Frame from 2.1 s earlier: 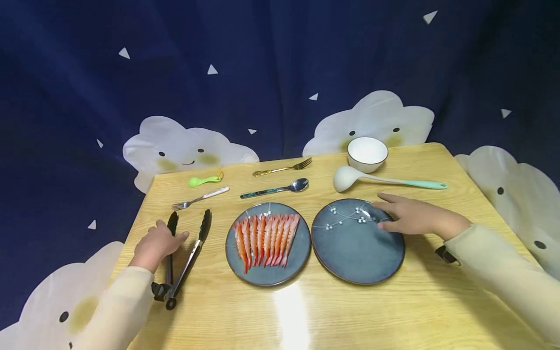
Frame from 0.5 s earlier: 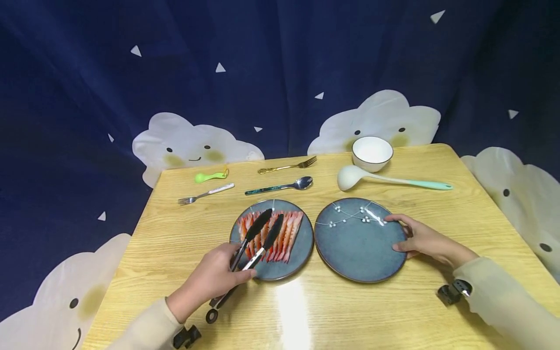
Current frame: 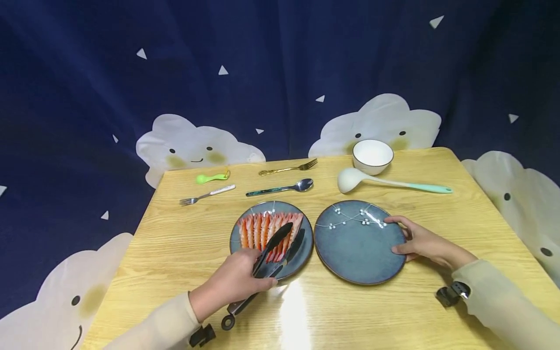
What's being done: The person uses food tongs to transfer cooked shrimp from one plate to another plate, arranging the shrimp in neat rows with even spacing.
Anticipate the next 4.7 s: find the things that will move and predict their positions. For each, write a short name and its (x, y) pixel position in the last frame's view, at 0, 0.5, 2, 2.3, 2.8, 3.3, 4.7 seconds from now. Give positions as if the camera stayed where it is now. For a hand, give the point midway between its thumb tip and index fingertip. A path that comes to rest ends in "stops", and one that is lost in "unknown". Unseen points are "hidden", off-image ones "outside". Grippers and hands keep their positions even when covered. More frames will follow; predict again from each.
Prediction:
black and steel food tongs: (263, 269) (266, 269) (301, 254) (295, 246) (258, 257) (257, 265) (277, 249)
cooked shrimp: (294, 235) (294, 232) (339, 228) stops
cooked shrimp: (286, 238) (286, 238) (286, 238) (286, 238) (286, 238) (289, 232) (314, 226)
left hand: (272, 269) (275, 266) (308, 252) (301, 243) (265, 256) (268, 264) (289, 244)

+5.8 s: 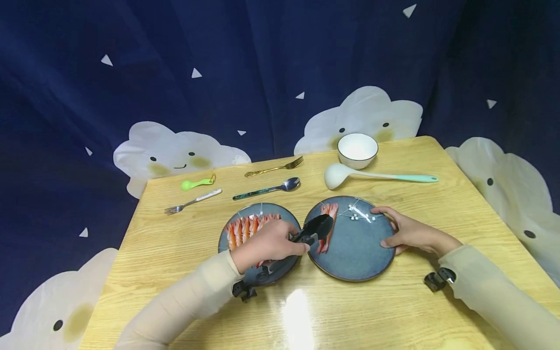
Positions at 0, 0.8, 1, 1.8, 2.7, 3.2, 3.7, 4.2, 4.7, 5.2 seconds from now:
black and steel food tongs: (293, 245) (283, 242) (262, 244) (242, 270) (247, 264) (265, 258) (308, 249) (306, 244) (290, 245) (253, 254)
cooked shrimp: (270, 236) (270, 236) (270, 236) (270, 236) (281, 238) (301, 231) (341, 231) (338, 228) stops
left hand: (306, 242) (293, 240) (272, 243) (253, 267) (258, 264) (278, 256) (316, 249) (314, 245) (300, 240) (259, 256)

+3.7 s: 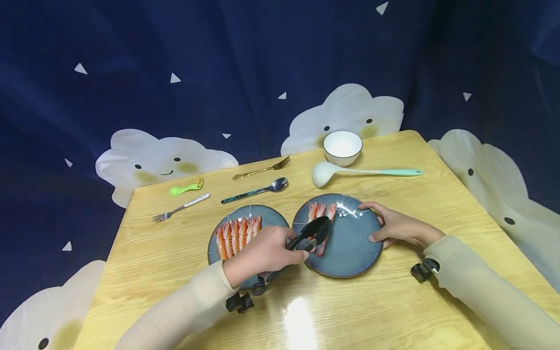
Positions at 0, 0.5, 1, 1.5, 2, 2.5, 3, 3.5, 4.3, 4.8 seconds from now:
black and steel food tongs: (295, 249) (294, 244) (277, 246) (240, 257) (225, 271) (227, 272) (238, 263) (275, 256) (302, 253) (301, 253)
cooked shrimp: (255, 236) (255, 236) (255, 236) (255, 236) (255, 236) (258, 238) (270, 231) (309, 225) (331, 226) (331, 226)
left hand: (303, 248) (302, 244) (287, 240) (247, 258) (233, 272) (234, 271) (248, 260) (284, 251) (307, 256) (308, 255)

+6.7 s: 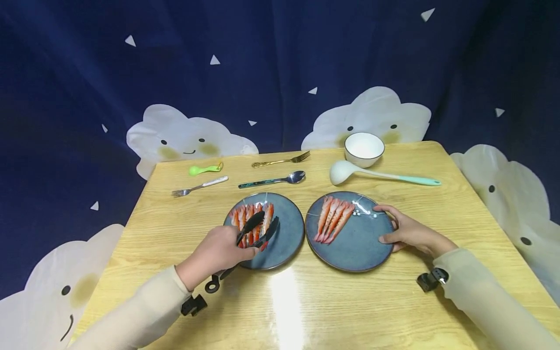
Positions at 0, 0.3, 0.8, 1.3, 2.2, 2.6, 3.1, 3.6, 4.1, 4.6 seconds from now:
black and steel food tongs: (244, 250) (248, 248) (236, 251) (239, 251) (315, 246) (317, 252) (317, 250) (313, 249) (283, 241) (234, 253)
cooked shrimp: (266, 224) (276, 228) (276, 229) (277, 224) (345, 223) stops
left hand: (250, 252) (254, 249) (245, 250) (250, 247) (322, 247) (325, 254) (324, 253) (324, 249) (293, 236) (243, 251)

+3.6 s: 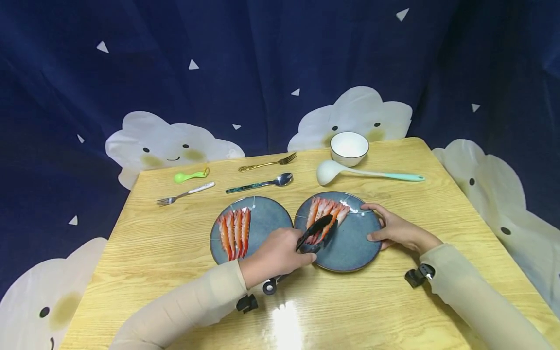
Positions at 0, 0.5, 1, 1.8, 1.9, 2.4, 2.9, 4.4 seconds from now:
black and steel food tongs: (302, 252) (271, 245) (222, 261) (233, 260) (229, 261) (220, 265) (244, 257) (309, 251)
cooked shrimp: (245, 229) (245, 229) (245, 229) (261, 230) (259, 231) (256, 232) (280, 217) (341, 227)
left hand: (312, 252) (281, 240) (231, 258) (240, 259) (235, 259) (230, 259) (254, 249) (316, 254)

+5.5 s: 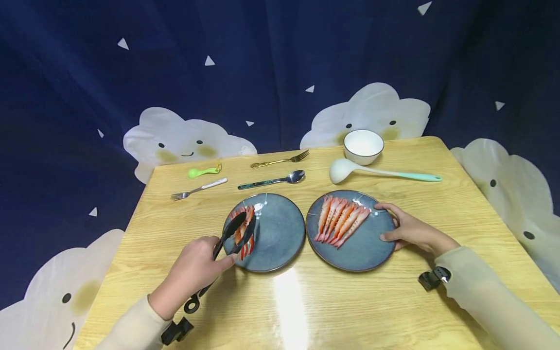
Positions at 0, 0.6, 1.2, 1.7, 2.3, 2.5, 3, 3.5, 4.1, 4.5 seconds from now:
black and steel food tongs: (222, 259) (229, 258) (240, 257) (230, 261) (236, 259) (245, 256) (287, 253) (325, 262) (321, 262) (319, 259)
cooked shrimp: (250, 227) (256, 226) (270, 228) (271, 229) (270, 222) (276, 218) (325, 213) (361, 232) stops
left hand: (233, 254) (239, 256) (247, 256) (241, 256) (249, 253) (257, 250) (299, 246) (334, 258) (331, 258) (330, 256)

